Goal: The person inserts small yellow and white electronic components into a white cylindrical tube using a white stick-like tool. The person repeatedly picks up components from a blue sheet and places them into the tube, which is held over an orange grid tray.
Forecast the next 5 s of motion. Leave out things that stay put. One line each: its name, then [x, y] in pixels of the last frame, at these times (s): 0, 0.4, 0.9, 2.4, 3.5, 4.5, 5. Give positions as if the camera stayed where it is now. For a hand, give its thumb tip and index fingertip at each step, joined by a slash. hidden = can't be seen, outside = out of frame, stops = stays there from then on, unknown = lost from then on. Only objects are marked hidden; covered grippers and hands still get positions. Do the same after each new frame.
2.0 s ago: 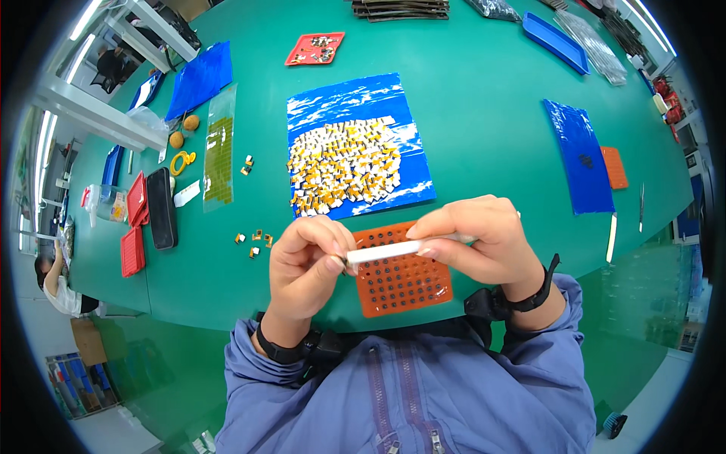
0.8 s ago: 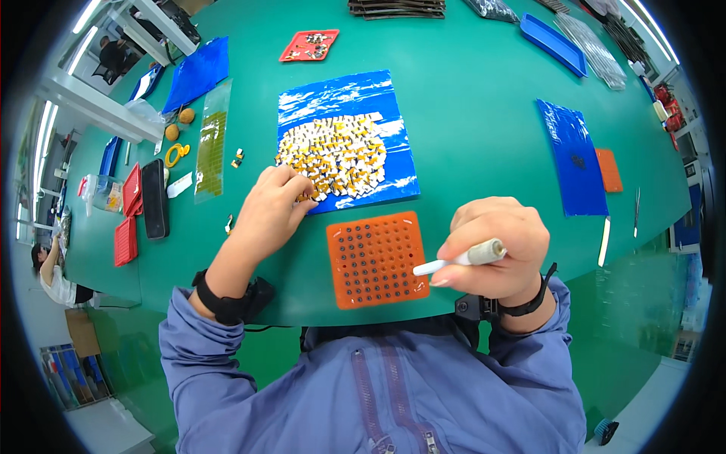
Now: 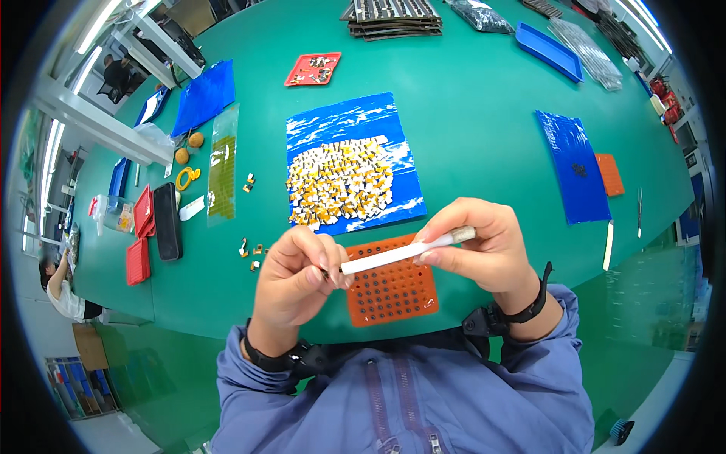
white stick tool: [408, 251] [402, 254] [399, 250] [398, 266] [443, 289] [452, 253] [405, 256]
small yellow-white component: [327, 274] [335, 279] [338, 279] [339, 290] [257, 248] hidden hidden
left hand: [314, 271]/[316, 264] [325, 276]/[323, 269] [330, 276]/[326, 271] [332, 291]/[326, 281] [248, 243]/[243, 240] [312, 224]/[304, 219] [319, 277]/[315, 268]
right hand: [426, 258]/[426, 243] [420, 259]/[417, 244] [418, 244]/[412, 237] [413, 268]/[409, 258] [414, 299]/[432, 285] [434, 265]/[445, 250] [421, 263]/[421, 249]

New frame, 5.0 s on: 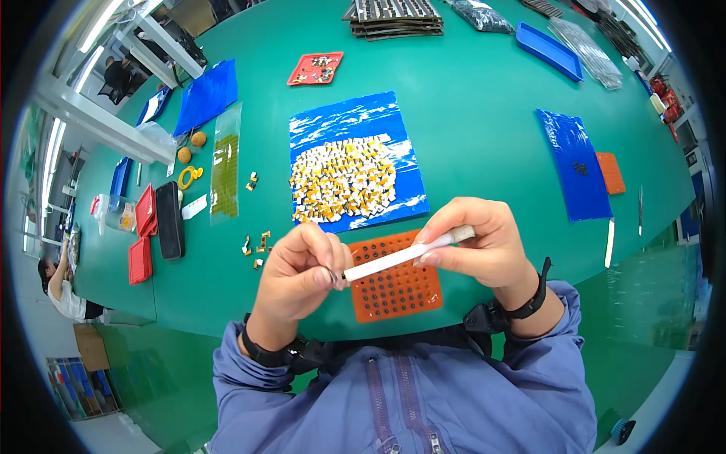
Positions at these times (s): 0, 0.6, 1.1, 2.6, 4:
white stick tool: [410, 252] [404, 255] [405, 265] [424, 226] [412, 249]
small yellow-white component: [334, 276] [343, 279] [348, 289] [266, 235] hidden
left hand: [324, 272]/[320, 263] [337, 277]/[327, 267] [343, 289]/[336, 280] [264, 244]/[261, 238] [327, 279]/[324, 271]
right hand: [426, 259]/[426, 244] [423, 250]/[420, 241] [420, 263]/[421, 252] [433, 231]/[439, 223] [427, 256]/[428, 238]

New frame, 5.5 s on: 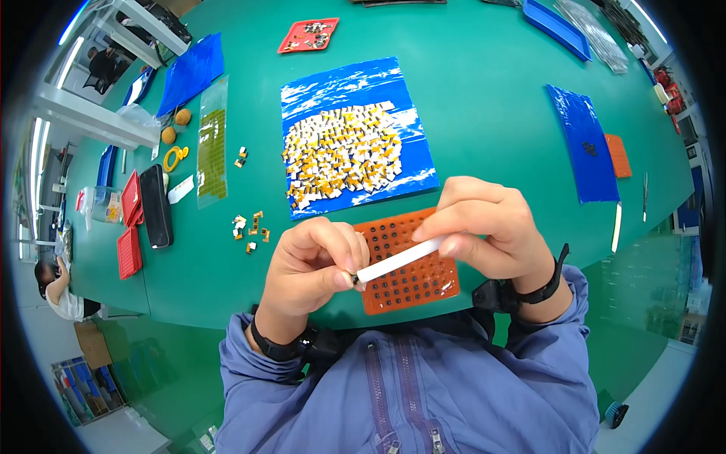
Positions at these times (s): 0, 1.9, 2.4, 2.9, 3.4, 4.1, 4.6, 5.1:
white stick tool: [415, 252] [481, 248] [478, 227] [477, 224] [478, 227] [434, 252] [419, 251] [412, 250]
small yellow-white component: hidden hidden hidden hidden hidden [322, 268] [345, 289] [349, 284]
left hand: [347, 279]/[339, 268] [302, 208]/[290, 200] [298, 202]/[294, 200] [298, 204]/[298, 201] [303, 201]/[301, 200] [310, 263]/[300, 253] [336, 288]/[331, 276] [340, 283]/[336, 272]
right hand: [429, 256]/[431, 238] [453, 268]/[475, 249] [463, 234]/[475, 227] [462, 230]/[476, 224] [461, 232]/[477, 230] [449, 255]/[450, 237] [437, 253]/[435, 237] [435, 244]/[434, 232]

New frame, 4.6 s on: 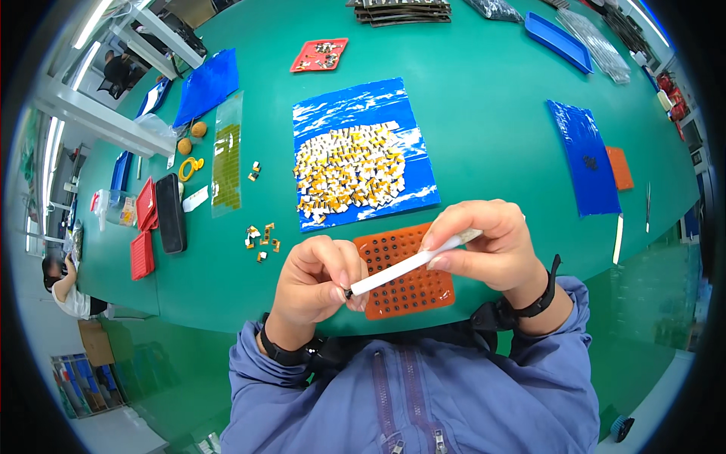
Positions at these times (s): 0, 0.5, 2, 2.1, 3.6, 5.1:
white stick tool: [416, 261] [410, 260] [410, 270] [412, 269] [438, 270] [415, 237]
left hand: [338, 292]/[335, 282] [342, 288]/[339, 279] [342, 291]/[339, 282] [342, 292]/[339, 283] [297, 223]/[295, 212] [338, 264]/[330, 253]
right hand: [433, 263]/[431, 248] [432, 255]/[430, 244] [429, 271]/[430, 251] [428, 269]/[430, 249] [416, 290]/[436, 271] [435, 242]/[430, 225]

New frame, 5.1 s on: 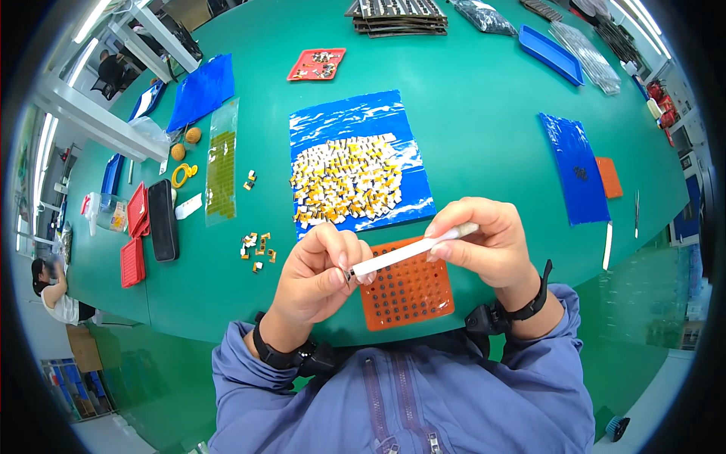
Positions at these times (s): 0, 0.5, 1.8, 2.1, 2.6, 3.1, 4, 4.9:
white stick tool: [415, 249] [415, 251] [399, 264] [393, 256] [436, 226] [461, 231] [447, 257] [409, 259]
small yellow-white component: [347, 276] [351, 281] [348, 282] [339, 264] [266, 237] hidden hidden hidden
small yellow-white component: hidden hidden hidden hidden hidden hidden [346, 268] [348, 287]
left hand: [342, 276]/[332, 265] [345, 278]/[337, 270] [344, 279]/[338, 272] [336, 262]/[328, 259] [261, 241]/[257, 237] [305, 225]/[297, 214] [341, 273]/[333, 262] [343, 288]/[337, 278]
right hand: [435, 253]/[430, 237] [435, 250]/[429, 237] [422, 263]/[420, 257] [416, 258]/[415, 248] [446, 231]/[452, 223] [455, 234]/[462, 224] [435, 269]/[447, 253] [422, 257]/[421, 245]

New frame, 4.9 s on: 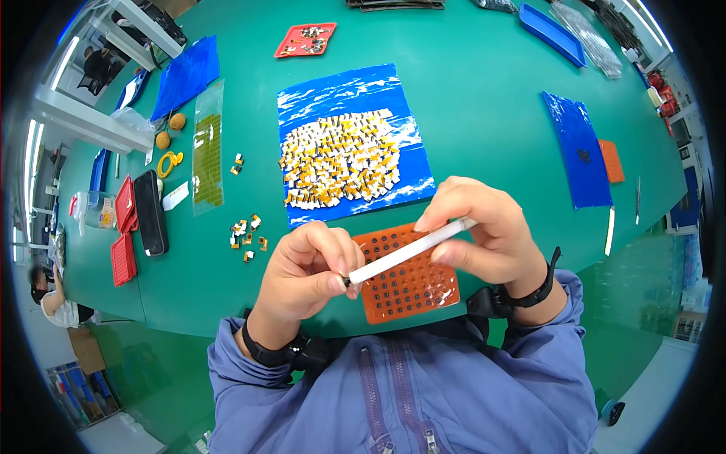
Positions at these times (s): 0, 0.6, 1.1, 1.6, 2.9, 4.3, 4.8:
white stick tool: [413, 249] [411, 256] [411, 256] [412, 248] [453, 231] [421, 234] [410, 248]
small yellow-white component: [346, 281] [350, 283] [350, 285] [345, 266] hidden hidden hidden
small yellow-white component: hidden hidden hidden hidden hidden [325, 259] [338, 281]
left hand: [340, 283]/[334, 271] [345, 286]/[335, 272] [344, 288]/[334, 273] [341, 268]/[330, 257] [294, 208]/[289, 193] [318, 260]/[311, 247] [330, 281]/[325, 269]
right hand: [428, 247]/[426, 233] [429, 255]/[431, 244] [427, 256]/[427, 244] [427, 250]/[428, 242] [431, 244]/[452, 237] [440, 243]/[439, 222] [430, 249]/[426, 236]

